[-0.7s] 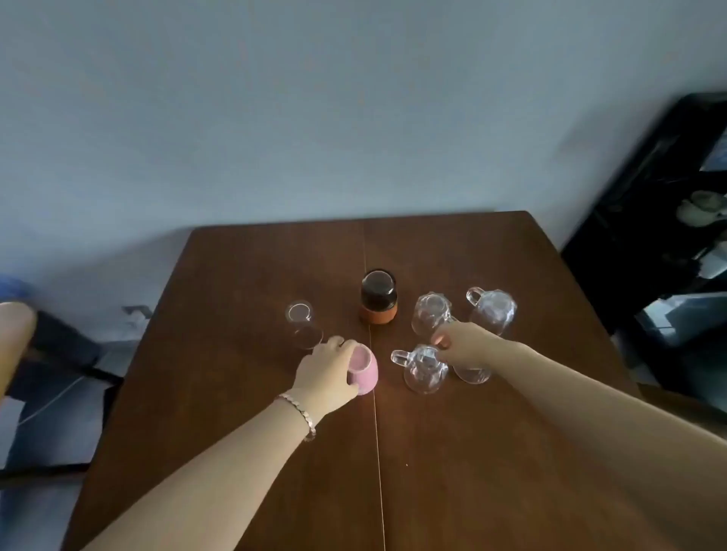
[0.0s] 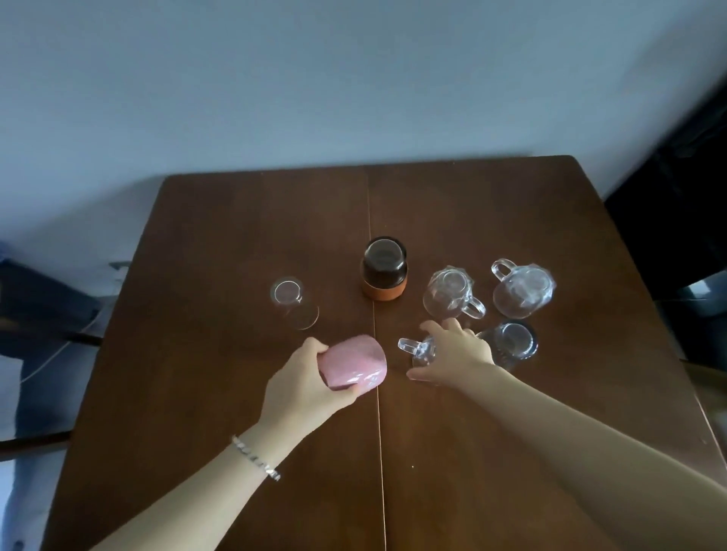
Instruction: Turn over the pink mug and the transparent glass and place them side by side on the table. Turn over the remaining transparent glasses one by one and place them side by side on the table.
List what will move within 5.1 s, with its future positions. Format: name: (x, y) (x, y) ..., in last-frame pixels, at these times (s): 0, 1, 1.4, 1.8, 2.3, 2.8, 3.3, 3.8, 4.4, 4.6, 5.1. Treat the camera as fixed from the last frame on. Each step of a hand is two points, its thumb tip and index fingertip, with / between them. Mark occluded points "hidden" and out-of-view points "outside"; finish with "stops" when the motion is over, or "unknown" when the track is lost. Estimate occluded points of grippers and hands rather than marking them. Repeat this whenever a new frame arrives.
pink mug: (353, 365) (333, 333) (325, 354) (335, 364) stops
clear glass mug with handle: (429, 356) (435, 356) (426, 344) (415, 348) (410, 329) (390, 350) (386, 357) stops
ribbed grey glass tumbler: (509, 344) (509, 344) (509, 344) (509, 344) (509, 344) (509, 344) (487, 344) (493, 329) (463, 341) (464, 352) (457, 356)
large clear glass mug: (524, 290) (524, 290) (524, 290) (524, 290) (524, 290) (524, 290) (524, 290) (524, 290) (520, 288) (534, 289) (548, 308)
left hand: (367, 386)/(332, 350) (362, 357)/(319, 317) (353, 380)/(312, 335) (373, 368)/(338, 311) (428, 355)/(409, 294) (401, 367)/(390, 308) (356, 404)/(348, 345) (489, 321)/(479, 319) (472, 366)/(468, 307) (466, 369)/(472, 315) (495, 302)/(476, 260)
right hand: (409, 375)/(421, 324) (419, 362)/(441, 335) (416, 361)/(445, 356) (407, 374)/(422, 327) (427, 356)/(425, 372) (409, 377)/(407, 392) (472, 350)/(482, 308) (496, 361)/(516, 315) (505, 292)/(524, 268) (529, 289)/(546, 267) (553, 292)/(578, 322)

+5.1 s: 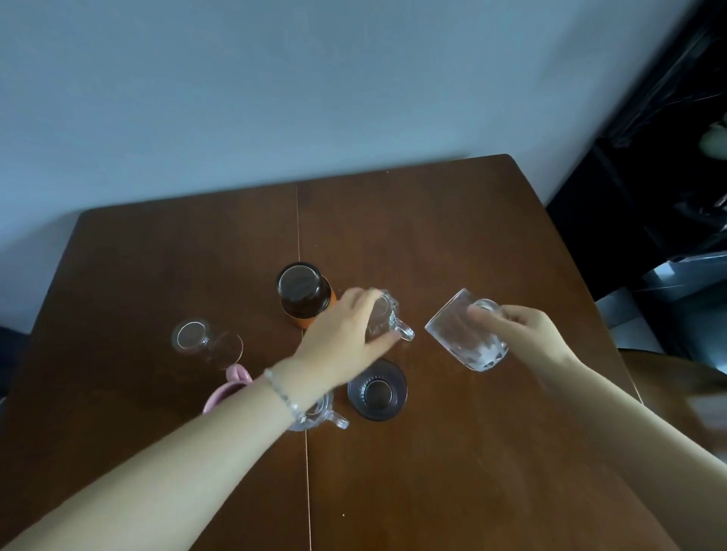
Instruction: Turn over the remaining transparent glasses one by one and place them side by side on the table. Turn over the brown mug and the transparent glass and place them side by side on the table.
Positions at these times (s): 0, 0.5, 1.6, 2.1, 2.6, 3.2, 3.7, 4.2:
large clear glass mug: (467, 331) (461, 304) stops
faceted clear glass mug: (383, 316) (388, 307) (370, 322) (386, 317) (335, 318) (335, 318) (335, 318) (328, 320)
dark glass mug with brown sleeve: (304, 292) (304, 292) (304, 292) (311, 293) (281, 268) (305, 320) (306, 312) (311, 311)
slim clear glass: (207, 343) (207, 343) (207, 343) (207, 343) (207, 343) (214, 335) (198, 312) (219, 302)
left hand: (403, 331)/(386, 284) (384, 319)/(383, 277) (354, 337)/(345, 315) (321, 300)/(295, 252) (241, 265)/(256, 275) (218, 355)/(207, 306) (180, 319)/(184, 320) (235, 324)/(210, 288)
right hand: (465, 315)/(496, 345) (472, 300)/(473, 322) (369, 346)/(369, 273) (372, 329)/(380, 288) (273, 323)/(288, 222) (301, 345)/(280, 285) (308, 338)/(275, 280) (351, 343)/(333, 307)

